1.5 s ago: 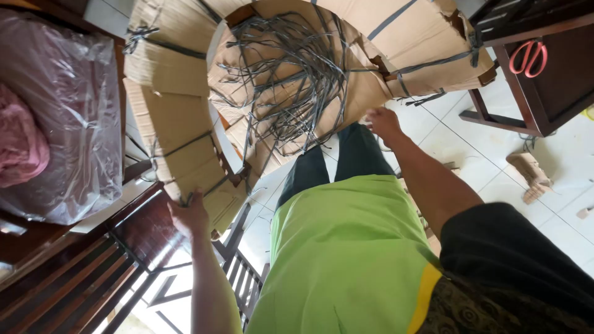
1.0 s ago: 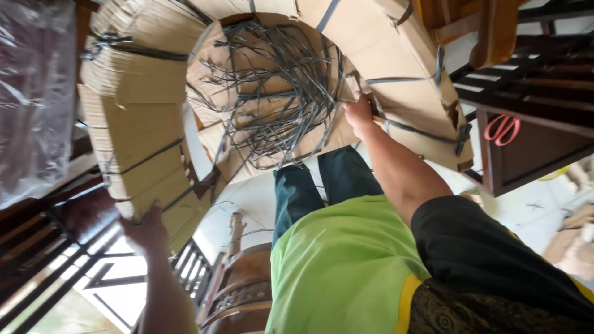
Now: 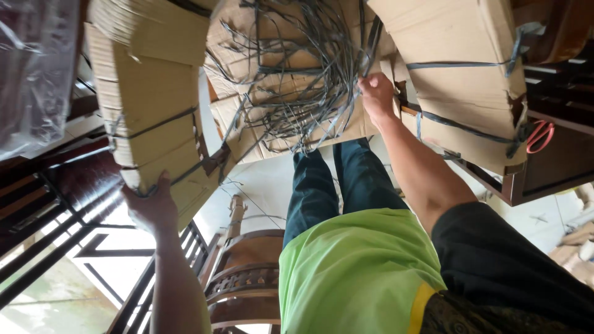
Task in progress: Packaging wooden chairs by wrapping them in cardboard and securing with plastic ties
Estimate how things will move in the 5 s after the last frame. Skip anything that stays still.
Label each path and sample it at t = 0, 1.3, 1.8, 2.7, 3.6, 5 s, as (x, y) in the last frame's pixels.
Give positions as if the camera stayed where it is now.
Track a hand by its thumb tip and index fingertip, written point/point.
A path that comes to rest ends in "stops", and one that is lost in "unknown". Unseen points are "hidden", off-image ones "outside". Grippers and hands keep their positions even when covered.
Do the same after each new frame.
black plastic tie: (368, 60) (223, 152) (247, 151) (304, 187) (413, 195) outside
left hand: (168, 175)/(136, 181) (96, 137)/(145, 145) (37, 180)/(45, 178) (271, 181)/(244, 149) (348, 167)/(351, 176) (376, 52)/(376, 56)
right hand: (357, 77)/(361, 84) (342, 150)/(341, 151) (404, 114)/(401, 128) (327, 182)/(330, 177) outside outside

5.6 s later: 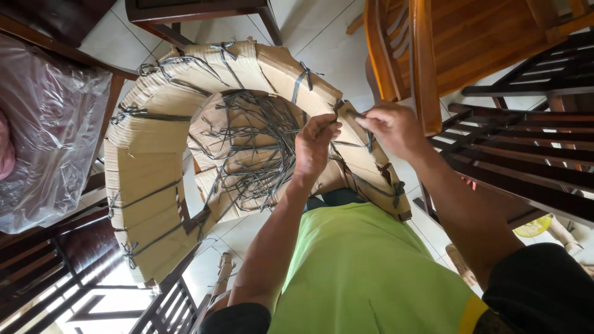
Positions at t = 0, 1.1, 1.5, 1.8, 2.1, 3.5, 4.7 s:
black plastic tie: (347, 113) (355, 109) (359, 107) (344, 105) (343, 110) (340, 121) (346, 120)
left hand: (335, 127)/(335, 116) (346, 116)/(345, 111) (347, 116)/(347, 111) (347, 113)/(346, 108) (349, 108)/(347, 103) (357, 130)/(349, 122) (354, 116)/(357, 106)
right hand: (364, 121)/(363, 119) (376, 89)/(380, 95) (394, 97)/(391, 92) (349, 116)/(347, 105) (350, 115)/(360, 112) (351, 117)/(352, 115) (354, 128)/(355, 128)

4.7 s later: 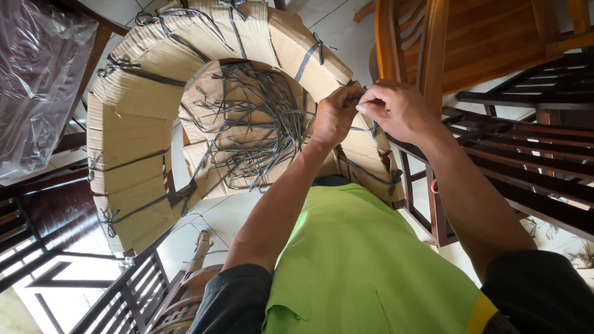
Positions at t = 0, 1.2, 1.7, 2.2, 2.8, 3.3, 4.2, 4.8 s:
black plastic tie: (355, 102) (355, 89) (354, 87) (356, 86) (356, 91) (360, 96) (344, 101) (344, 101)
black plastic tie: hidden hidden hidden hidden hidden hidden (293, 150) (188, 194)
left hand: (362, 100)/(366, 90) (357, 103)/(342, 67) (354, 94)/(344, 63) (349, 93)/(349, 96) (357, 102)/(356, 106) (344, 107)/(352, 104) (127, 175)/(82, 162) (171, 179)/(194, 183)
right hand: (364, 111)/(364, 110) (357, 90)/(358, 85) (362, 94)/(359, 90) (367, 99)/(364, 101) (364, 96)/(364, 101) (374, 86)/(372, 82) (278, 158)/(291, 166) (194, 198)/(196, 196)

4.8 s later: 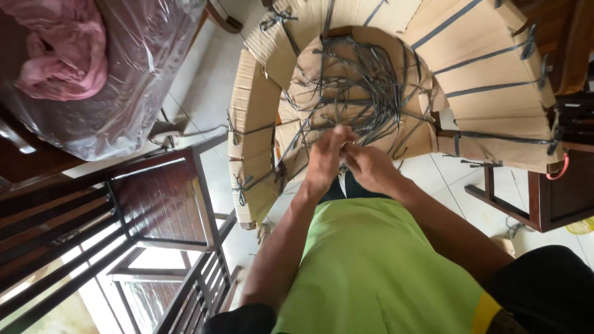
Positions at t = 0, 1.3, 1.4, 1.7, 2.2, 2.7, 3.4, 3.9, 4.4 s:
black plastic tie: (345, 150) (365, 135) (365, 134) (364, 151) (290, 135) (285, 116) (256, 84) (267, 80) (239, 73)
left hand: (346, 128)/(358, 136) (193, 90)/(207, 94) (198, 95)/(211, 96) (267, 121)/(274, 126) (263, 82)/(263, 83) (251, 119)/(256, 119) (188, 62)/(196, 62) (247, 71)/(253, 65) (241, 79)/(245, 77)
right hand: (344, 158)/(343, 157) (497, 148)/(492, 154) (495, 154)/(491, 151) (440, 155)/(458, 145) (324, 135)/(315, 144) (285, 116)/(287, 122) (324, 107)/(324, 116) (299, 96)/(286, 89) (241, 75)/(238, 74)

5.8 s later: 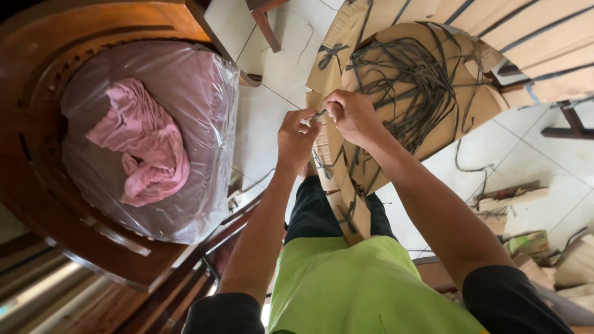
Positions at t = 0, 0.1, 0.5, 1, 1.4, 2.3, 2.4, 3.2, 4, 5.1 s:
black plastic tie: (319, 114) (323, 118) (320, 110) (320, 115) (318, 112) (295, 121) (315, 117) (314, 115) (303, 107) (308, 106)
left hand: (319, 123)/(314, 111) (323, 126)/(323, 119) (318, 116)/(316, 117) (314, 113)/(313, 112) (304, 115)/(308, 117) (299, 118)/(303, 121) (302, 116)/(305, 121) (323, 122)/(319, 114) (309, 112)/(304, 105) (312, 120)/(306, 106)
right hand: (330, 105)/(326, 108) (331, 107)/(328, 110) (328, 106)/(326, 107) (329, 110)/(331, 114) (345, 103)/(342, 102) (298, 123)/(294, 121) (350, 100)/(345, 109) (320, 108)/(319, 111) (323, 114)/(323, 114) (325, 121)/(322, 118)

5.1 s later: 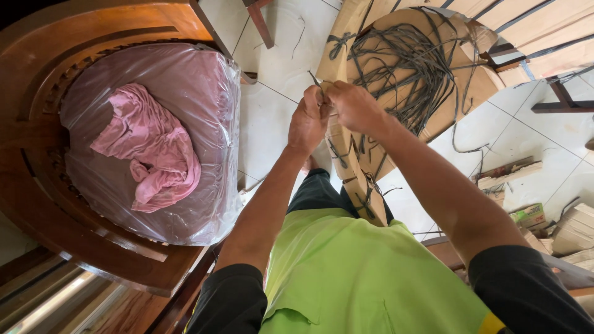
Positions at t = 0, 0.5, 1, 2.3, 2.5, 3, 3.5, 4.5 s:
black plastic tie: (322, 95) (324, 97) (325, 99) (342, 106) (342, 106) (342, 106) (342, 106) hidden
left hand: (326, 109)/(320, 94) (323, 106)/(324, 105) (328, 109)/(326, 110) (299, 150)/(296, 153) (290, 194)/(287, 196) (337, 239)/(338, 241) (371, 241)/(369, 241) (524, 249)/(511, 240)
right hand: (338, 108)/(335, 106) (332, 102)/(337, 106) (329, 99)/(331, 103) (386, 133)/(385, 132) (406, 171)/(404, 172) (442, 174)/(441, 168) (405, 151)/(402, 150) (466, 132)/(460, 129)

